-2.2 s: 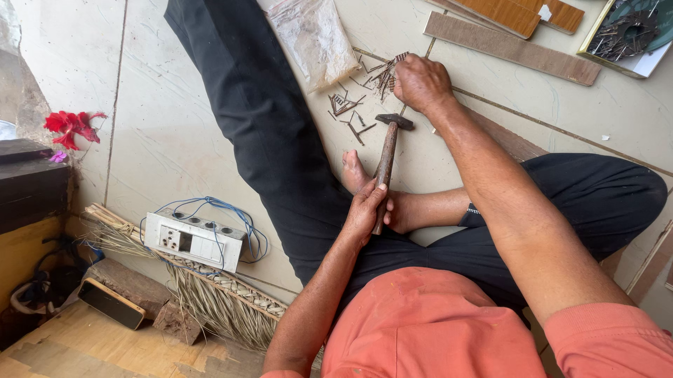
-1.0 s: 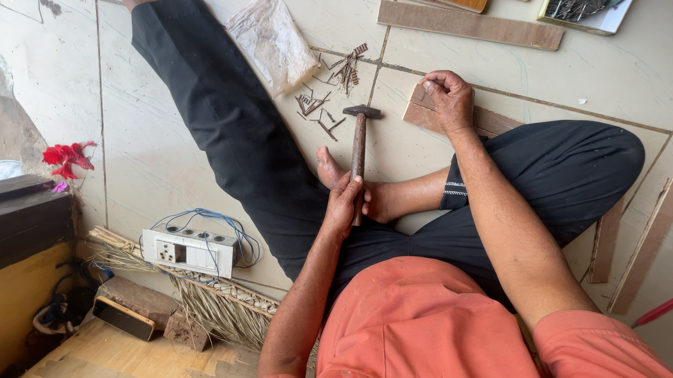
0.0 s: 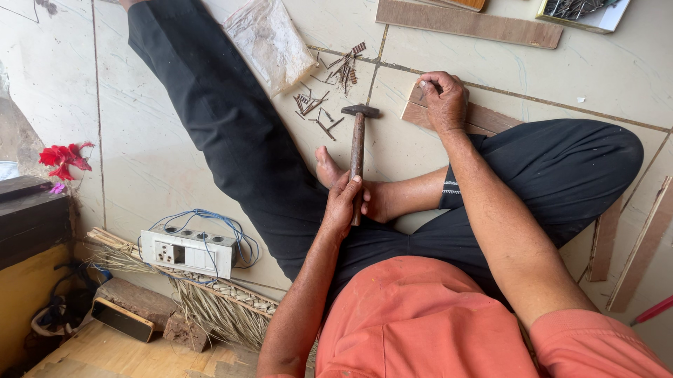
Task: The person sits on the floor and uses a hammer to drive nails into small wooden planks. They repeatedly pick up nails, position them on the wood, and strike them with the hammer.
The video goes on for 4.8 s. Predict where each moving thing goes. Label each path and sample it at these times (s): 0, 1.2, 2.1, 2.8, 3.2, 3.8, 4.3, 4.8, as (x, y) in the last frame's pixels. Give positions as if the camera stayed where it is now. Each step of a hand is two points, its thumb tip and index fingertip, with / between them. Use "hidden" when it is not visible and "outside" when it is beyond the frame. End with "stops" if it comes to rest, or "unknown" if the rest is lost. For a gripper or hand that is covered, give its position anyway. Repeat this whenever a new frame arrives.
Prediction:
wooden-handled hammer: (357, 152) (358, 152) (402, 119) (412, 103) (387, 102) (385, 118) (362, 156) (365, 154)
left hand: (357, 175)/(366, 175) (360, 177)/(363, 169) (391, 166)/(377, 136) (395, 160)/(382, 126) (381, 154)/(366, 123) (379, 159)/(365, 132) (367, 193)/(355, 173) (371, 189)/(359, 169)
right hand: (422, 82)/(422, 81) (417, 86)/(419, 84) (414, 87)/(423, 68) (429, 87)/(434, 55) (428, 89)/(437, 51) (432, 89)/(436, 52) (371, 69)/(370, 61) (375, 63)/(365, 62)

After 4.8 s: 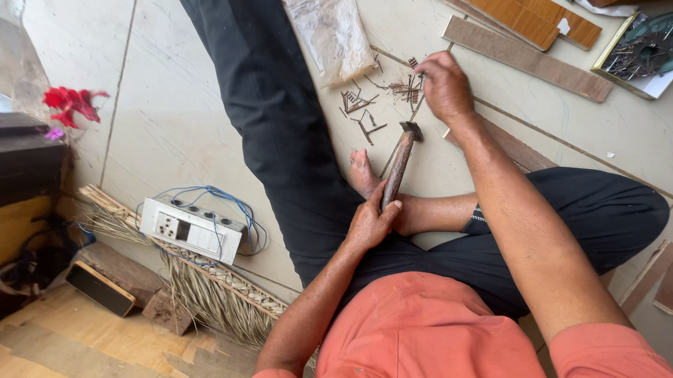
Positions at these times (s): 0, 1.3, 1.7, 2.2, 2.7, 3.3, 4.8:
small nail: hidden hidden (415, 81) (437, 76) (472, 136) (465, 119) (454, 119)
right hand: (424, 79)/(414, 76) (430, 82)/(430, 79) (417, 91)/(419, 87) (445, 84)/(446, 78) (471, 139)/(474, 130) (462, 116)/(465, 110) (456, 116)/(459, 113)

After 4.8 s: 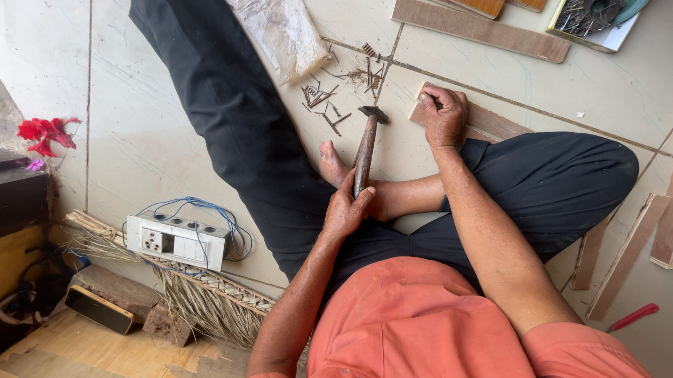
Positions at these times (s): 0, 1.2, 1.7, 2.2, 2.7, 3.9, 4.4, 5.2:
wooden-handled hammer: (365, 153) (395, 137) (375, 131) (390, 134) (394, 136) (391, 134) (389, 133) (396, 131)
left hand: (373, 189)/(359, 166) (384, 180)/(374, 149) (374, 176)/(358, 146) (382, 175)/(371, 147) (384, 173)/(374, 146) (381, 172)/(371, 145) (380, 171)/(369, 144) (386, 168)/(376, 139)
right hand: (422, 96)/(424, 92) (415, 103)/(417, 101) (412, 107)/(417, 96) (425, 104)/(428, 85) (424, 106)/(428, 88) (410, 103)/(412, 99) (414, 106)/(417, 96) (430, 103)/(433, 82)

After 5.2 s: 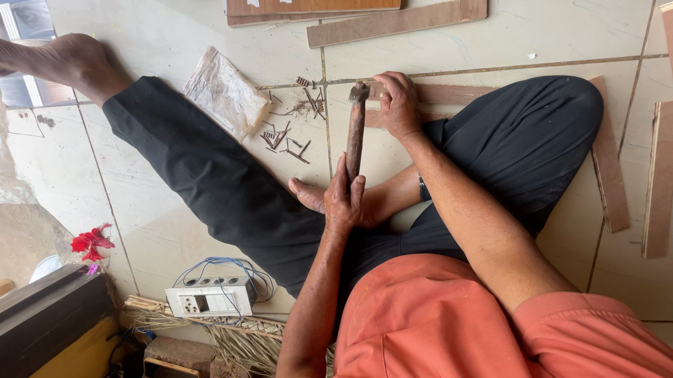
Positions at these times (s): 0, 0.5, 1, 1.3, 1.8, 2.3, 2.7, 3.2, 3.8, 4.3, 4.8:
wooden-handled hammer: (355, 138) (356, 134) (349, 133) (355, 132) (351, 134) (354, 135) (354, 136) (353, 131) (344, 165) stops
thin plywood strip: (452, 94) (452, 94) (451, 92) (452, 89) (450, 90) (451, 89) (452, 89) (455, 88) (454, 80) (450, 67) (450, 67)
left hand: (359, 174)/(341, 152) (357, 176)/(340, 155) (354, 173)/(336, 152) (358, 175)/(341, 156) (355, 175)/(337, 156) (357, 172)/(339, 152) (356, 175)/(338, 155) (356, 172)/(339, 151) (352, 194)/(338, 178) (352, 192)/(341, 176) (348, 189)/(345, 177)
right hand: (384, 97)/(377, 78) (385, 96)/(377, 78) (370, 102)/(366, 95) (369, 97)/(367, 94) (368, 96)/(367, 95) (370, 95)/(369, 95) (370, 95)/(368, 93) (372, 93)/(371, 91) (387, 89)/(384, 72) (388, 87)/(381, 69) (333, 96)/(328, 88)

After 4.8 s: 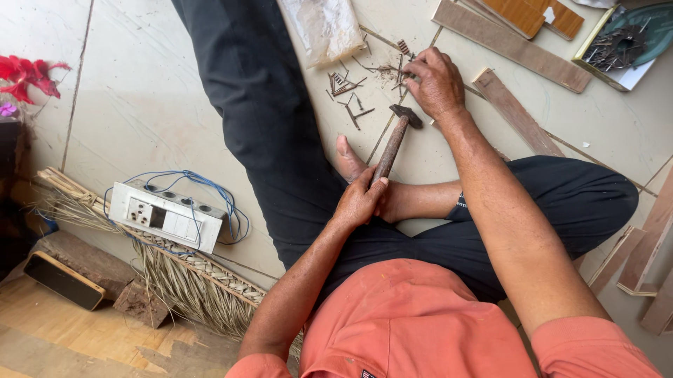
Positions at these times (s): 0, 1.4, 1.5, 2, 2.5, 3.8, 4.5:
wooden-handled hammer: (390, 149) (394, 149) (394, 148) (390, 149) (388, 149) (392, 149) (420, 137)
small nail: hidden (411, 82) (408, 81) (455, 111) (439, 114) (433, 113) hidden
left hand: (385, 178)/(379, 165) (389, 177)/(382, 164) (388, 177)/(381, 164) (386, 178)/(380, 162) (384, 178)/(380, 165) (387, 187)/(376, 157) (403, 182)/(397, 146)
right hand: (407, 83)/(408, 73) (421, 73)/(427, 73) (423, 72)/(427, 74) (457, 108)/(457, 99) (440, 112)/(442, 110) (435, 115)/(443, 99) (432, 115)/(442, 96)

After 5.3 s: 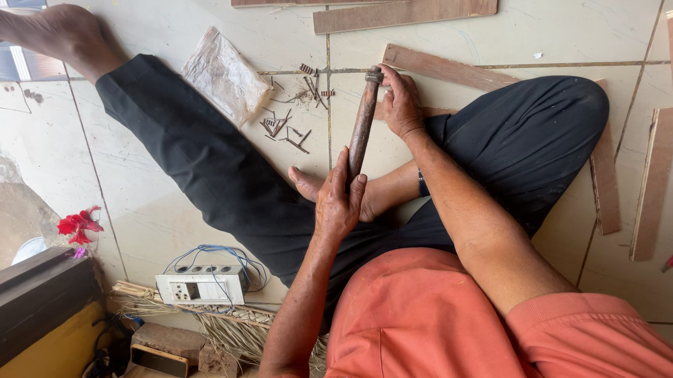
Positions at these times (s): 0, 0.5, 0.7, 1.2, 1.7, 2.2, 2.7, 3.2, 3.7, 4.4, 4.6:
wooden-handled hammer: (362, 127) (359, 128) (355, 133) (354, 133) (328, 163) (329, 160) (343, 160) (355, 144) (353, 142) (341, 141) (341, 142)
thin plywood strip: (434, 111) (434, 111) (434, 111) (434, 111) (434, 111) (434, 111) (434, 108) (441, 87) (441, 95) (432, 95) (433, 95)
small nail: hidden hidden hidden hidden hidden hidden (400, 106) (390, 81) (386, 85) (370, 86) (370, 88)
left hand: (362, 178)/(342, 151) (357, 180)/(339, 154) (355, 177)/(338, 151) (355, 181)/(337, 156) (340, 194)/(327, 177) (343, 190)/(328, 172) (350, 192)/(339, 173) (361, 172)/(350, 155) (359, 173)/(350, 156) (352, 174)/(341, 158) (352, 174)/(342, 157)
right hand: (390, 93)/(383, 64) (391, 93)/(381, 64) (392, 96)/(379, 68) (391, 96)/(378, 68) (343, 98)/(341, 94) (327, 89)/(330, 90) (395, 105)/(394, 97) (388, 81)/(387, 73) (387, 84)/(387, 80) (371, 87)/(372, 83) (371, 87)/(371, 85)

